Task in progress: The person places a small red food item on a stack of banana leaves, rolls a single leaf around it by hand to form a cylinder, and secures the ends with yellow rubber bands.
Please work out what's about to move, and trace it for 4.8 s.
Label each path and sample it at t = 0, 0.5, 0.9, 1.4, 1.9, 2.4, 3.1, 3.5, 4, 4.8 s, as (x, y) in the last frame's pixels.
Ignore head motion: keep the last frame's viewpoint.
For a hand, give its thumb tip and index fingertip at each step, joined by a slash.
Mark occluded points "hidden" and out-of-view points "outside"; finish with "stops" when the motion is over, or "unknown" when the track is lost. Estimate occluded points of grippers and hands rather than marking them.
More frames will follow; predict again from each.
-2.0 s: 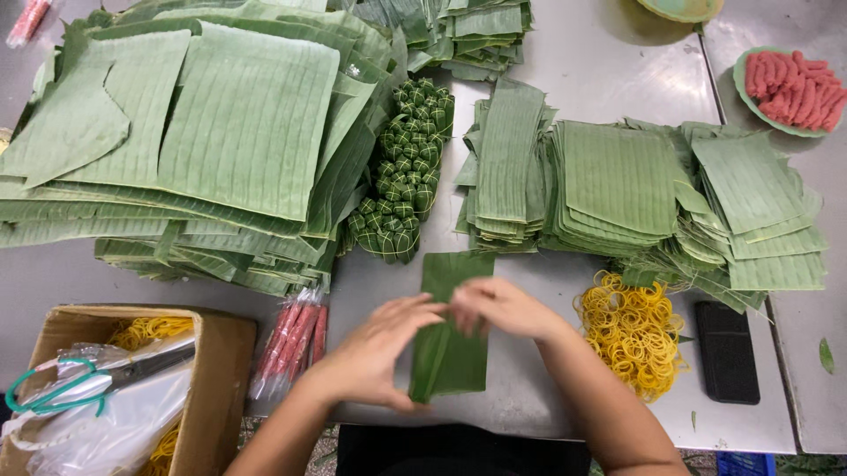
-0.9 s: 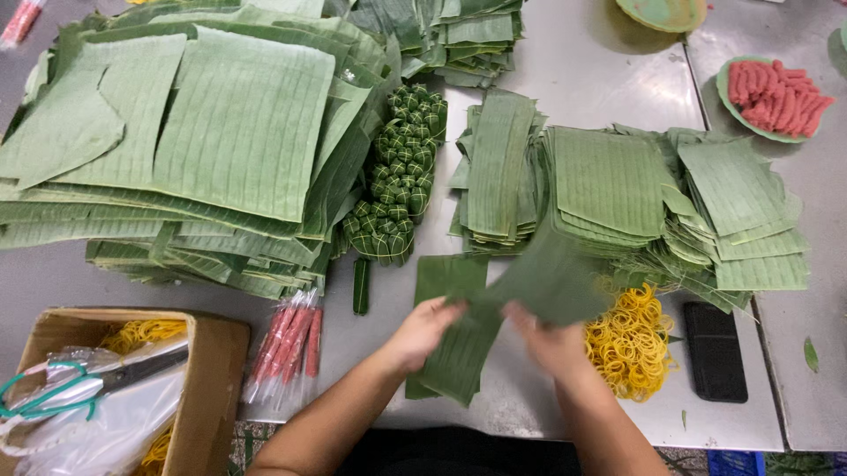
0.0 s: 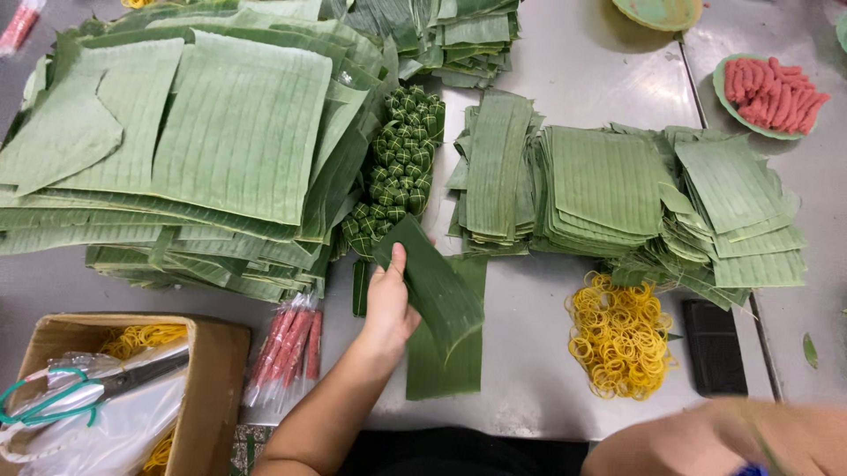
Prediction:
dark green banana leaf wrapper: (443, 357) (443, 357) (443, 357) (443, 357) (443, 357) (443, 357) (443, 357) (448, 306) (451, 305) (453, 286)
narrow banana leaf strip: (434, 288) (479, 361) (460, 305) (447, 320) (449, 315) (450, 315) (454, 291) (450, 319) (454, 319) hidden
plastic-wrapped red meat stick: hidden hidden hidden (366, 340) (445, 350) (448, 350) hidden hidden hidden hidden
left hand: (394, 245)/(415, 240) (480, 363)/(480, 351) (339, 334)/(313, 335) (371, 361)/(362, 328) (417, 341)/(410, 349) (439, 363)/(440, 344) (443, 353)/(440, 343) (439, 371)/(442, 358) (446, 349)/(445, 336) (449, 309)/(443, 299)
right hand: (699, 298)/(689, 286) (499, 317)/(509, 320) (473, 354)/(450, 335) (438, 379)/(432, 336) (470, 356)/(479, 361) (455, 364)/(456, 345) (463, 332)/(458, 312) (461, 375)/(456, 345) (456, 358)/(457, 334) (462, 312)/(462, 298)

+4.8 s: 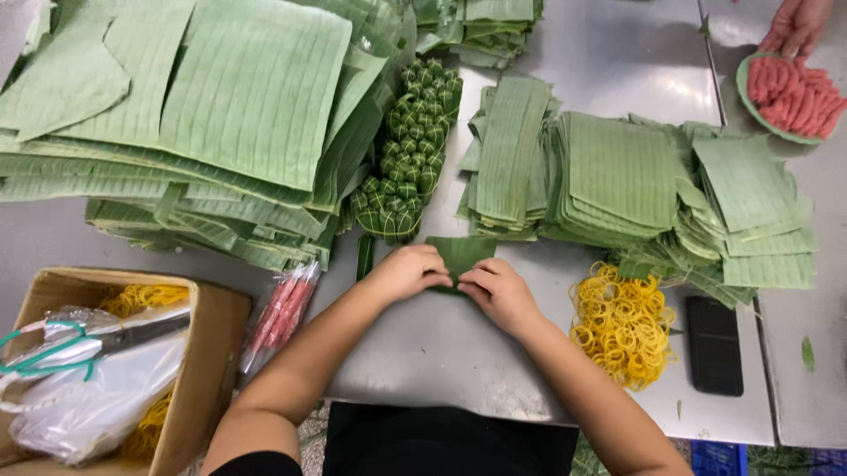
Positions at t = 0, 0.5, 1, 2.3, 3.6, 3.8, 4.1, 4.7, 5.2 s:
dark green banana leaf wrapper: (457, 262) (464, 256) (468, 269) (489, 288) (528, 314) (527, 296) (536, 301) (541, 308) (510, 276)
left hand: (450, 285)/(444, 275) (451, 267)/(452, 241) (472, 269)/(470, 235) (471, 298)/(505, 300) (510, 372)/(516, 293) (506, 361)/(504, 277) (514, 364)/(514, 281) (515, 369)/(521, 288) (500, 335)/(487, 259)
right hand: (463, 289)/(464, 275) (470, 279)/(466, 253) (482, 277)/(486, 244) (476, 307)/(474, 296) (563, 313)/(553, 298) (698, 319)/(716, 322) (680, 322)/(690, 322) (577, 321)/(574, 307) (506, 338)/(505, 339)

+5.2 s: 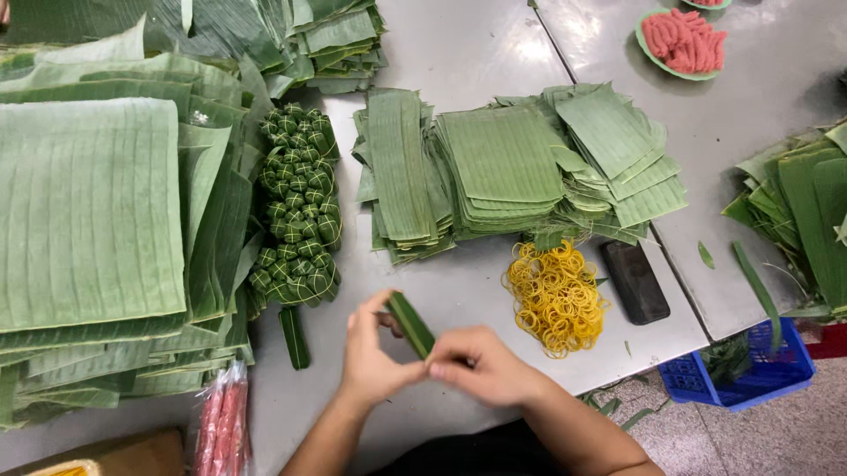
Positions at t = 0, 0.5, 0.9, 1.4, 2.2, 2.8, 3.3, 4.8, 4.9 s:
dark green banana leaf wrapper: (412, 325) (396, 327) (401, 379) (421, 359) (285, 343) (267, 352) stops
yellow rubber band: (431, 360) (408, 364) (431, 343) (410, 359) (330, 355) (267, 352) stops
small stack of banana leaves: (500, 156) (500, 156) (500, 156) (500, 156) (492, 163) (433, 276) (430, 331) (382, 300) (382, 286)
loose banana leaf piece: hidden hidden hidden hidden hidden (484, 227) (453, 238) stops
left hand: (434, 366)/(398, 296) (382, 351)/(403, 300) (436, 375)/(375, 365) (442, 394)/(412, 308) (309, 385)/(295, 352) (393, 264)/(418, 255) (413, 356)/(402, 310) (384, 330)/(380, 308) (379, 318)/(377, 302)
right hand: (438, 370)/(439, 371) (418, 403)/(419, 382) (432, 354)/(419, 309) (436, 366)/(412, 333) (469, 225)/(482, 184) (440, 359)/(429, 334) (424, 348)/(430, 276) (417, 317)/(413, 305) (423, 310)/(422, 298)

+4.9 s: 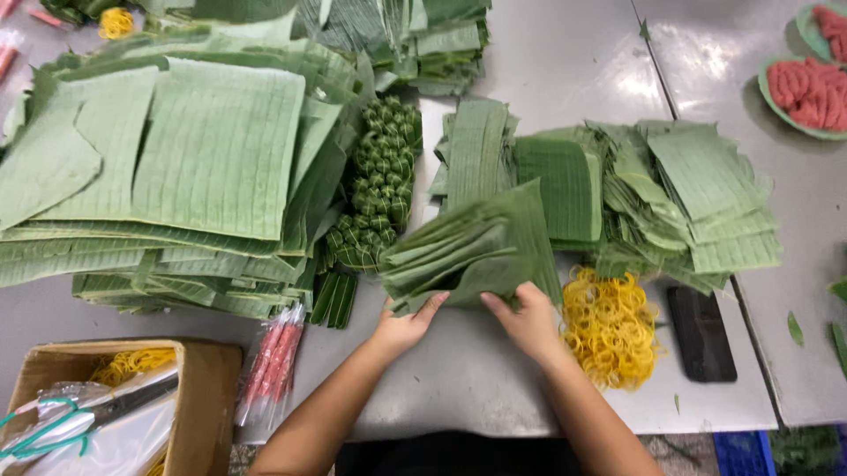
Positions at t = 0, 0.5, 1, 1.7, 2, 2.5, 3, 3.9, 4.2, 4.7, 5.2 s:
small stack of banana leaves: (457, 258) (429, 247) (447, 311) (455, 333) (452, 333) (453, 378) stops
rectangular banana leaf wrapper: (556, 185) (556, 185) (556, 185) (556, 185) (560, 186) (565, 186) (459, 229) (441, 333) stops
narrow banana leaf strip: hidden hidden hidden (508, 145) (508, 145) (508, 145) (508, 145) (484, 164) (441, 261) (443, 334) (455, 367)
left hand: (444, 298)/(444, 282) (415, 271)/(413, 245) (426, 318)/(434, 304) (432, 330)/(422, 297) (426, 328)/(401, 288) (463, 323)/(471, 300) (436, 272)/(408, 237) (435, 335)/(430, 314) (428, 271)/(451, 270) (429, 291)/(458, 299) (459, 375)/(457, 372)
right hand: (485, 301)/(486, 291) (565, 324)/(547, 303) (540, 275)/(575, 247) (504, 291)/(509, 272) (528, 249)/(553, 205) (545, 248)/(555, 215) (486, 301)/(477, 289) (489, 236)/(488, 231) (461, 364)/(466, 353) (475, 317)/(462, 297) (464, 328)/(478, 330)

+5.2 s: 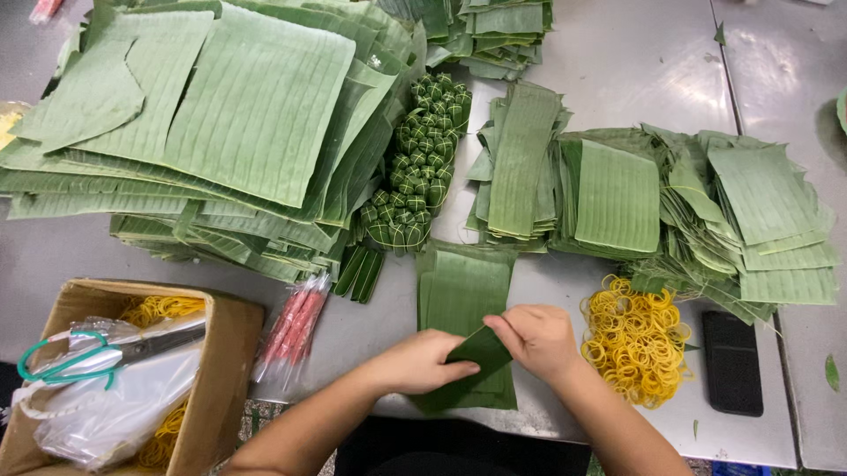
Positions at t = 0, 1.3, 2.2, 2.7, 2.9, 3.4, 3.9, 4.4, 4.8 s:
rectangular banana leaf wrapper: (466, 311) (466, 311) (466, 311) (466, 311) (466, 311) (466, 311) (494, 319) (494, 301) (499, 298)
narrow banana leaf strip: (474, 360) (462, 310) (468, 295) (466, 295) (467, 286) (469, 285) (471, 336) (479, 323) hidden
left hand: (474, 368)/(472, 364) (420, 325)/(430, 318) (458, 338)/(461, 326) (456, 328)/(452, 315) (455, 329)/(461, 314) (466, 357)/(460, 342) (453, 389)/(457, 377) (470, 349)/(468, 332) (467, 329)/(462, 313)
right hand: (486, 321)/(500, 326) (487, 333)/(474, 337) (477, 345)/(472, 328) (473, 332)/(470, 315) (474, 330)/(468, 306) (479, 316)/(475, 289) (483, 391)/(479, 355) (476, 364)/(478, 340) (480, 332)/(479, 315)

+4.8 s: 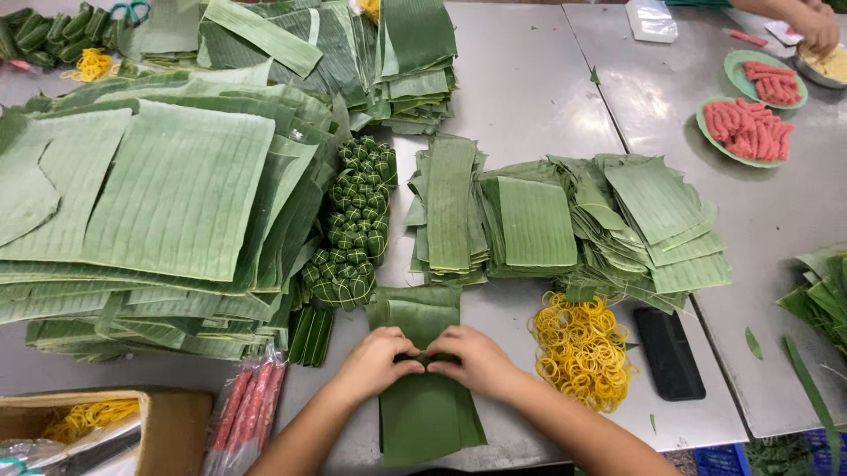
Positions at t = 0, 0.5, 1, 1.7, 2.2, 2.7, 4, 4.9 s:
rectangular banana leaf wrapper: (423, 333) (420, 326) (410, 319) (430, 349) (429, 362) (442, 386) (457, 365) (428, 366)
left hand: (420, 370)/(413, 355) (416, 348)/(414, 335) (416, 331)/(408, 305) (444, 356)/(444, 313) (446, 412)/(429, 318) (431, 385)/(460, 354) (464, 413)/(446, 335) (434, 408)/(424, 328)
right hand: (432, 370)/(429, 354) (430, 354)/(425, 337) (431, 334)/(428, 307) (437, 392)/(429, 340) (449, 395)/(437, 346) (444, 390)/(436, 375) (511, 312)/(510, 302) (461, 361)/(453, 368)

